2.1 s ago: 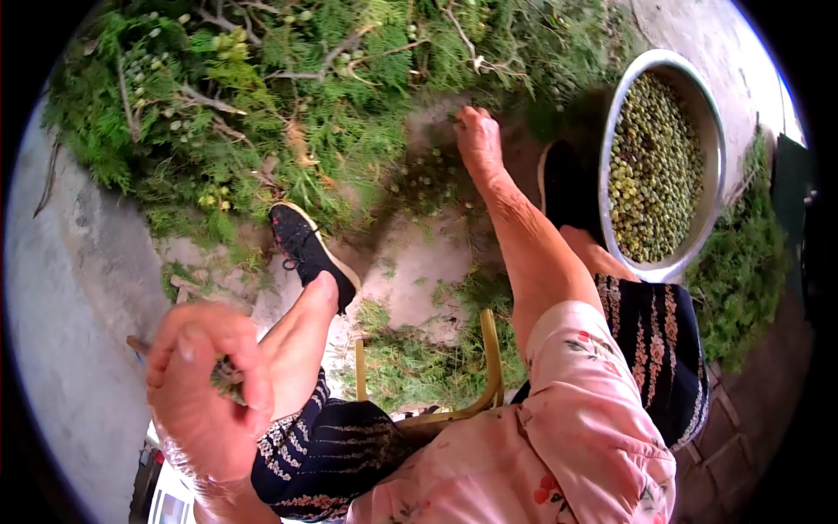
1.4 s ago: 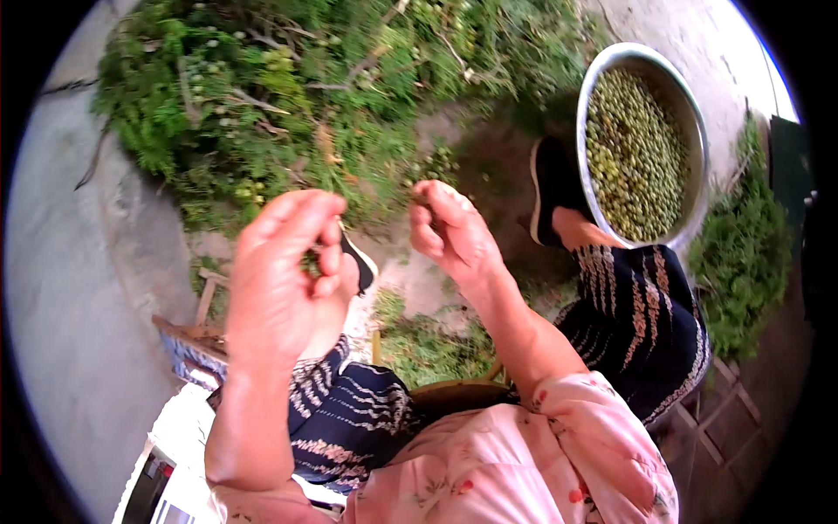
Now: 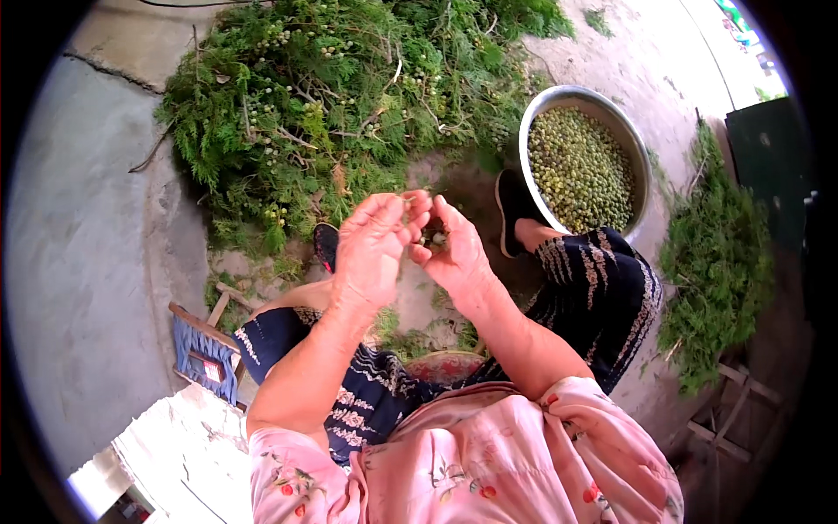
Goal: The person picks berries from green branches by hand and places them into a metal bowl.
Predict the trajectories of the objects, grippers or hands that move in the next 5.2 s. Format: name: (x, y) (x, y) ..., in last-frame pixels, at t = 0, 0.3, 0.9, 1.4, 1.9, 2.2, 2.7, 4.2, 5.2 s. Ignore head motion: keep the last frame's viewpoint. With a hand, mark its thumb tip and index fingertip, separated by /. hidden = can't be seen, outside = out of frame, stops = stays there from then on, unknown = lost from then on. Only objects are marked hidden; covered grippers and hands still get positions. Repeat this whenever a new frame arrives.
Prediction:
single green berry: hidden hidden (465, 211) (464, 214) (422, 205) (377, 219) hidden hidden hidden
left hand: (398, 203)/(404, 205) (441, 308)/(445, 295) (443, 337)/(457, 304) (434, 284)/(439, 252) (386, 239)/(374, 214) (379, 225)/(367, 227) (425, 316)/(421, 298) (418, 326)/(425, 301) (399, 306)/(406, 278)
right hand: (447, 194)/(432, 203) (590, 157)/(564, 170) (459, 231)/(460, 229) (469, 218)/(472, 214) (419, 209)/(423, 203) (385, 221)/(388, 204) (512, 169)/(511, 156) (402, 272)/(393, 262) (425, 205)/(421, 201)

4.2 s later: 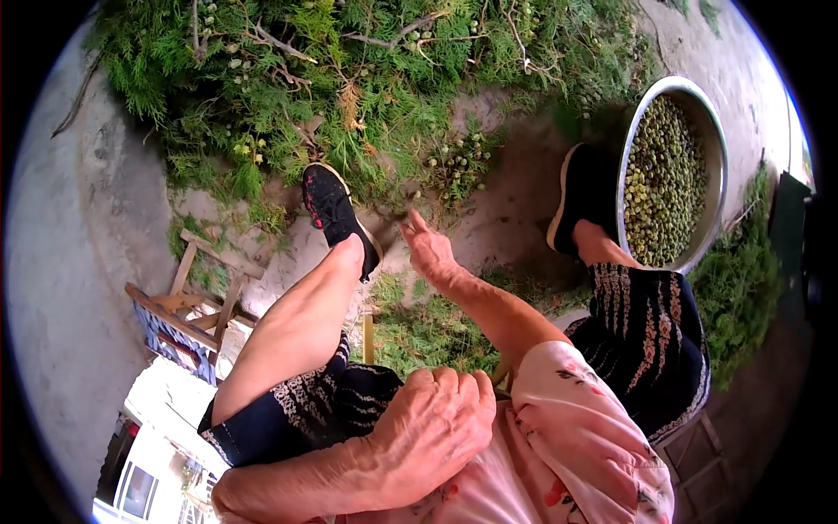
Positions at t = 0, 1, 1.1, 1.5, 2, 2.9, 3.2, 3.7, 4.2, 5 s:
clump of green sprigs and berries: (460, 161) (448, 166) (457, 169) (451, 184) (458, 178) (445, 196) (435, 199) (416, 207) (514, 221) (473, 468)
left hand: (459, 419)/(473, 381) (445, 416)/(458, 366) (447, 419)/(461, 368) (451, 400)/(466, 357) (434, 232)/(397, 205) (445, 204)/(446, 175) (403, 177)/(421, 175) (390, 187)/(409, 184) (484, 160)/(519, 179) (473, 419)/(503, 420)
right hand: (418, 235)/(407, 219) (466, 157)/(462, 150) (488, 154)/(486, 142) (464, 164)/(459, 150) (499, 188)/(485, 149) (450, 210)/(449, 178) (418, 223)/(418, 186) (499, 201)/(503, 196) (583, 172)/(575, 161) (583, 428)/(580, 419)

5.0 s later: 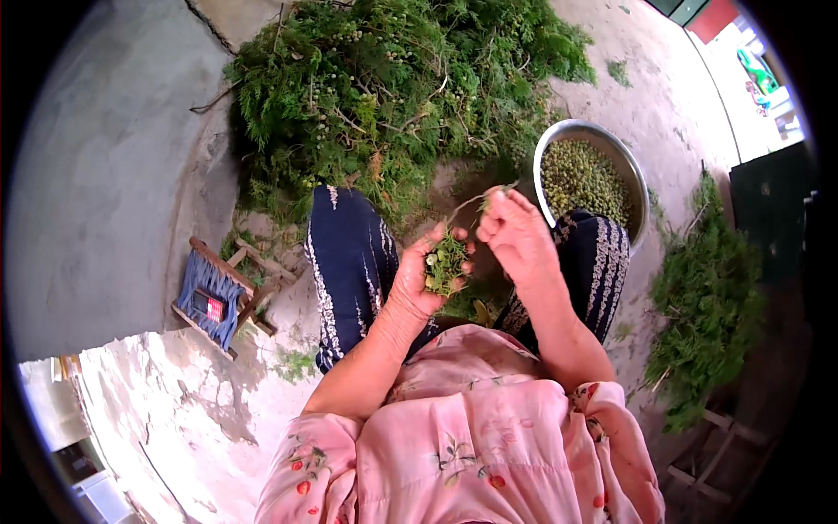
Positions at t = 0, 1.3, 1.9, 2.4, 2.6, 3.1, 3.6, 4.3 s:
clump of green sprigs and berries: (445, 263) (478, 274) (483, 281) (485, 277) (487, 277) stops
left hand: (438, 224)/(458, 235) (491, 242)/(498, 242) (497, 235)/(503, 252) (488, 231)/(506, 252) (491, 229)/(507, 252) (496, 234)/(503, 252) (504, 245)/(510, 253) (488, 227)/(506, 253)
right hand: (492, 200)/(490, 200) (512, 227)/(509, 233) (516, 249)/(518, 235) (598, 213)/(579, 209) (583, 219)/(571, 216) (511, 240)/(512, 243) (525, 248)/(527, 239) (505, 259)/(507, 252)

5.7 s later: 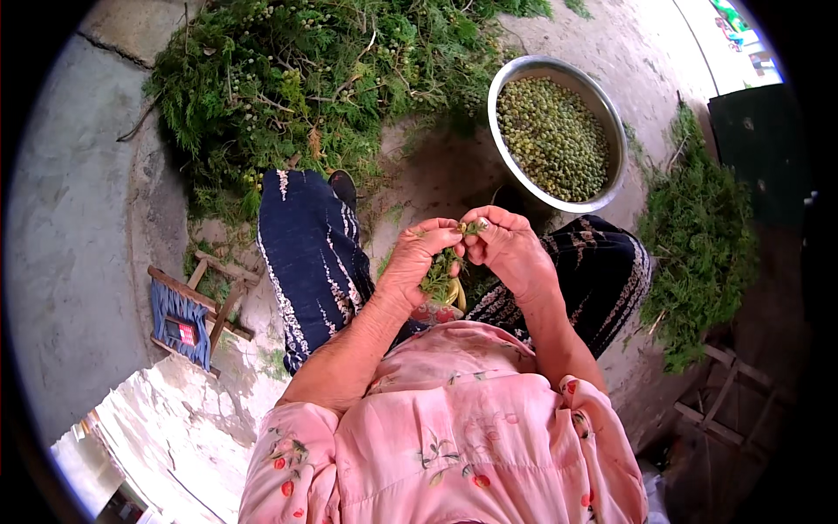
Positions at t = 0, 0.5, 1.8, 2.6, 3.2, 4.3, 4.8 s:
left hand: (458, 231)/(460, 229) (461, 235)/(464, 236) (428, 201)/(459, 228) (424, 200)/(459, 227) (453, 220)/(460, 223) (421, 202)/(457, 221) (430, 204)/(461, 215)
right hand: (479, 222)/(466, 222) (472, 231)/(459, 226) (458, 243)/(450, 229) (485, 202)/(463, 195) (468, 224)/(458, 192) (472, 217)/(461, 216) (483, 211)/(478, 207)

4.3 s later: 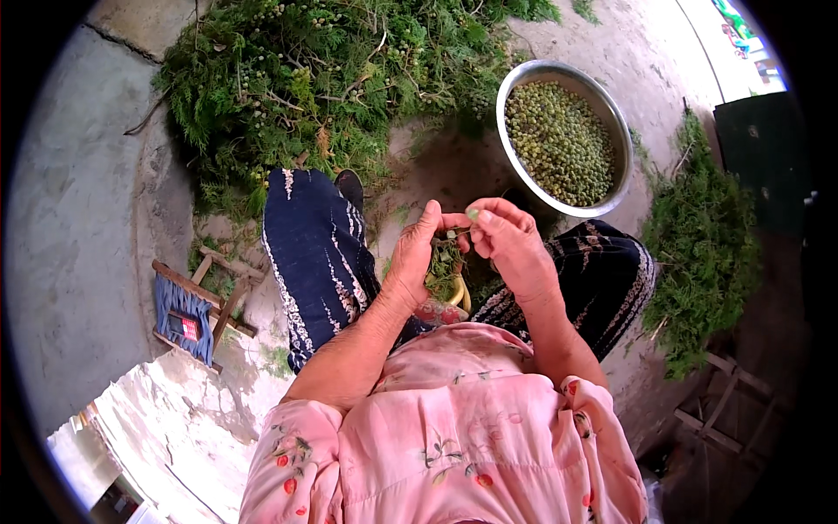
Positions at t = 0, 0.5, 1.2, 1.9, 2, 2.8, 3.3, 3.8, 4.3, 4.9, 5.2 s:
clump of green sprigs and berries: (444, 265) (446, 264) (445, 272) (438, 265) (440, 265) (443, 270) (443, 266) (442, 265) (437, 274) (435, 249) (431, 247)
left hand: (431, 202)/(466, 222) (440, 204)/(470, 216) (458, 217)/(470, 224) (439, 207)/(450, 218) (438, 205)/(454, 216) (446, 207)/(463, 208) (434, 200)/(468, 213) (432, 203)/(465, 225) (450, 218)/(455, 233) (417, 199)/(441, 209) (417, 203)/(438, 210)
right hand: (482, 218)/(471, 217) (492, 212)/(487, 209) (476, 234)/(477, 207) (580, 176)/(550, 167) (516, 206)/(505, 192) (455, 232)/(455, 222) (463, 234)/(460, 227) (463, 236)/(462, 230) (479, 221)/(473, 216) (443, 276)/(451, 223) (484, 216)/(470, 207)

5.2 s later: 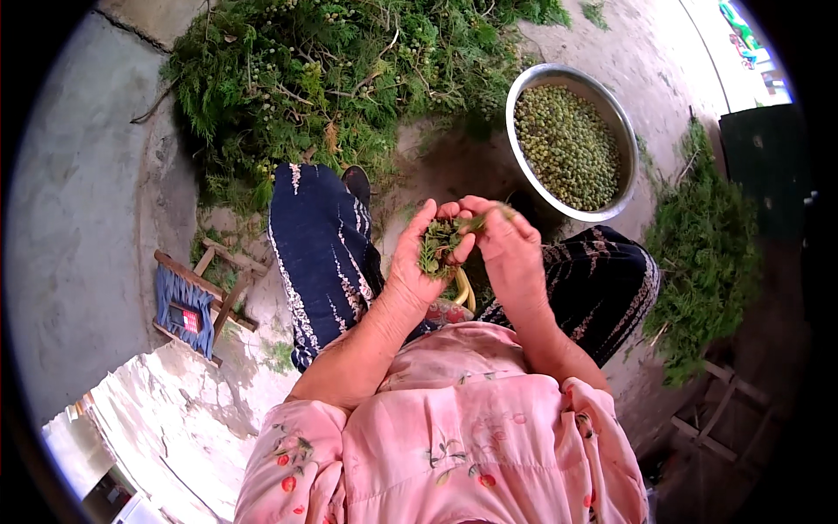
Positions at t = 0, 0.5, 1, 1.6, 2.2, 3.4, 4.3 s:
clump of green sprigs and berries: (439, 246) (437, 246) (437, 249) (440, 242) (453, 259) (448, 263) (447, 254)
left hand: (426, 202)/(447, 209) (424, 199)/(455, 200) (432, 200)/(465, 197) (431, 199)/(459, 198) (463, 223)/(473, 219) (460, 224)/(463, 226) (440, 205)/(472, 209)
right hand: (493, 217)/(479, 207) (464, 245)/(461, 217) (459, 252)/(454, 228) (529, 222)/(520, 214) (491, 210)/(488, 204) (500, 221)/(500, 203) (484, 236)/(478, 217)

